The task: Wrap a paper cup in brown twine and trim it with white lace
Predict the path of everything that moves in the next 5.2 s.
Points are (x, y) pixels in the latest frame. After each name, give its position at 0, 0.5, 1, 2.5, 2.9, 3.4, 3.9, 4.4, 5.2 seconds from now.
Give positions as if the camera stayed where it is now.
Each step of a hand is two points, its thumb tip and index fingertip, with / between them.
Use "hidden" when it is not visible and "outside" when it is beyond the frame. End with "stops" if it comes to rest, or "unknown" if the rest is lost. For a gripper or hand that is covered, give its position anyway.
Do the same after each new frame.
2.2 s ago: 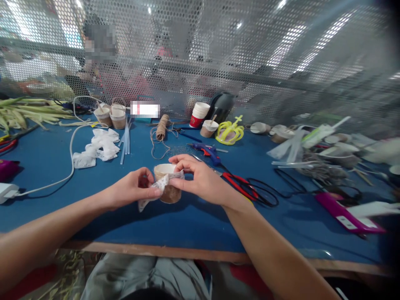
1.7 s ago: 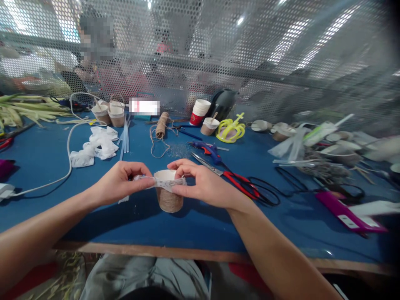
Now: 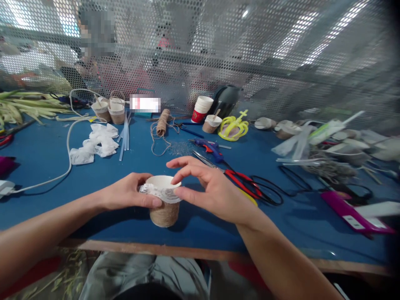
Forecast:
twine-wrapped paper cup: (164, 203) (162, 202) (162, 202) (161, 202) (161, 199) (161, 192) (161, 195) (167, 187) (166, 191)
white lace strip: (160, 193) (158, 195) (158, 195) (156, 195) (161, 195) (157, 184) (157, 187) (157, 176) (157, 195)
left hand: (163, 203)/(162, 192) (164, 205)/(161, 191) (165, 205)/(159, 192) (166, 205)/(157, 193) (164, 204)/(158, 189) (162, 194)/(157, 183) (161, 196)/(158, 185) (155, 181)/(149, 180) (155, 211)/(144, 214)
right hand: (174, 190)/(174, 187) (170, 191)/(174, 196) (172, 185)/(174, 193) (164, 190)/(167, 197) (176, 177)/(168, 177) (177, 176)/(181, 182) (178, 176)/(176, 169) (175, 182)/(180, 185) (169, 185)/(177, 186)

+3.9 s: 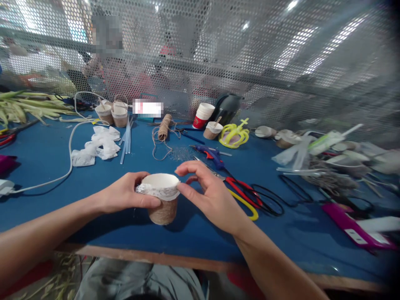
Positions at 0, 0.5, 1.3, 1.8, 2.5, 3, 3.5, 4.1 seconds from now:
twine-wrapped paper cup: (162, 201) (168, 193) (166, 197) (166, 198) (173, 192) (172, 191) (170, 194) (170, 195)
white lace strip: (158, 193) (158, 181) (158, 202) (156, 194) (157, 179) (161, 184) (169, 195) (163, 184)
left hand: (162, 203)/(158, 190) (156, 187)/(150, 185) (156, 218)/(144, 221) (152, 204)/(143, 198) (155, 177)/(145, 178) (162, 188)/(156, 194) (168, 203)/(169, 211) (155, 181)/(149, 189)
right hand: (180, 182)/(177, 176) (176, 188)/(181, 192) (170, 191)/(178, 193) (170, 191)/(177, 193) (175, 184)/(180, 186) (174, 185)/(180, 186) (172, 189)/(179, 189) (174, 191)/(179, 189)

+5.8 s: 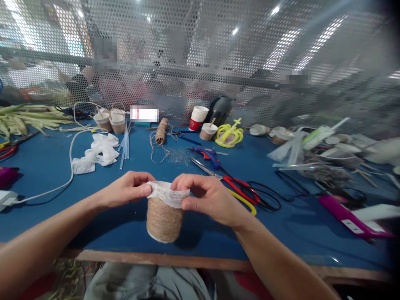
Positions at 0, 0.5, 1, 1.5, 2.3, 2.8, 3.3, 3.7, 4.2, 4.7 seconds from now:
twine-wrapped paper cup: (165, 213) (166, 208) (162, 199) (160, 198) (161, 200) (160, 201) (162, 201) (156, 197) (161, 185) (156, 183)
white lace strip: (165, 194) (166, 187) (158, 183) (158, 184) (159, 184) (157, 181) (159, 183) (154, 185) (158, 180) (166, 190)
left hand: (156, 187)/(156, 192) (153, 179)/(165, 186) (156, 193)/(161, 182) (164, 193)/(159, 184) (163, 189)/(160, 185) (155, 187)/(164, 184) (163, 190)/(160, 186) (166, 195)/(157, 185) (152, 177)/(145, 184) (160, 193)/(158, 167)
right hand: (180, 205)/(183, 200) (183, 196)/(180, 187) (175, 189)/(174, 185) (170, 188)/(170, 184) (191, 166)/(172, 175) (181, 177)/(169, 177) (170, 184)/(167, 181) (164, 189)/(166, 191) (167, 182)/(168, 185) (170, 180)/(170, 186)

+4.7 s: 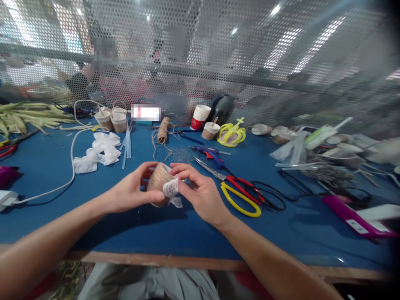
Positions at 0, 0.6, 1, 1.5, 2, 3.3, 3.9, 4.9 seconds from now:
twine-wrapped paper cup: (160, 183) (153, 170) (150, 172) (152, 173) (152, 174) (150, 173) (152, 177) (153, 176)
white lace strip: (171, 190) (165, 177) (159, 184) (160, 190) (159, 190) (158, 188) (160, 191) (161, 191)
blue hot glue gun: (210, 154) (210, 154) (210, 154) (210, 154) (215, 148) (214, 172) (213, 167) (217, 169)
left hand: (165, 193)/(162, 166) (159, 172)/(158, 161) (161, 176)/(152, 164) (161, 180)/(156, 164) (161, 184)/(154, 165) (159, 181)/(153, 167) (159, 186)/(154, 167) (160, 187)/(156, 169)
right hand: (175, 180)/(175, 186) (164, 188)/(168, 186) (181, 169)/(183, 178) (208, 152)/(210, 150) (204, 159)/(202, 159) (197, 182)/(208, 189) (198, 177)/(214, 192) (200, 181)/(214, 194)

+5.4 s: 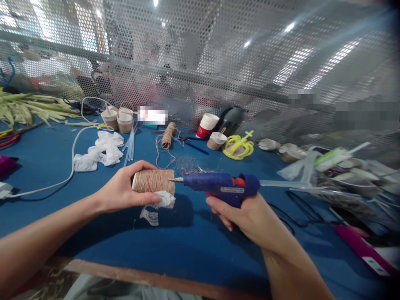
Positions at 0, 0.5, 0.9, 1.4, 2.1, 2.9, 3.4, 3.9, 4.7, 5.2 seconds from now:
white lace strip: (161, 202) (162, 201) (163, 205) (161, 200) (162, 201) (162, 200) (166, 206) (163, 199) (162, 199) (167, 209)
left hand: (160, 197)/(157, 175) (160, 198)/(156, 172) (160, 202)/(158, 172) (160, 196)/(155, 174) (159, 198)/(155, 175) (161, 196)/(156, 177) (162, 205)/(158, 176) (161, 196)/(155, 174) (161, 197)/(154, 175) (161, 207)/(158, 174)
right hand: (205, 196)/(214, 209) (208, 195)/(219, 209) (207, 193)/(223, 211) (204, 199)/(213, 209) (206, 196)/(213, 207) (205, 197)/(210, 207) (206, 193)/(213, 208) (206, 200)/(215, 213) (206, 197)/(212, 212) (207, 187)/(209, 201)

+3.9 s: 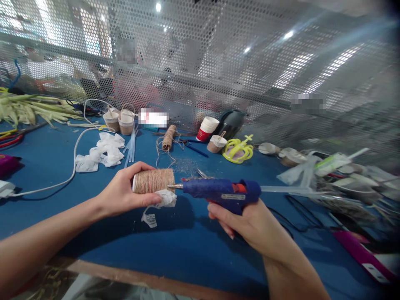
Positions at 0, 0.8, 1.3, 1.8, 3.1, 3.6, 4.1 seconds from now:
twine-wrapped paper cup: (154, 183) (155, 184) (156, 191) (148, 170) (156, 178) (175, 171) (161, 190)
white lace strip: (162, 200) (162, 200) (166, 211) (155, 181) (163, 189) (165, 184) (159, 180)
blue hot glue gun: (224, 193) (225, 191) (223, 180) (222, 156) (216, 170) stops
left hand: (161, 197)/(155, 176) (161, 198)/(154, 176) (161, 208)/(158, 176) (156, 176)/(150, 165) (163, 191)/(159, 166) (159, 206)/(156, 185) (152, 176)/(148, 183)
right hand: (206, 203)/(214, 215) (206, 199)/(211, 215) (207, 189)/(208, 203) (218, 156)/(218, 162) (174, 190)/(173, 190) (185, 181)/(185, 182) (178, 196)/(179, 198)

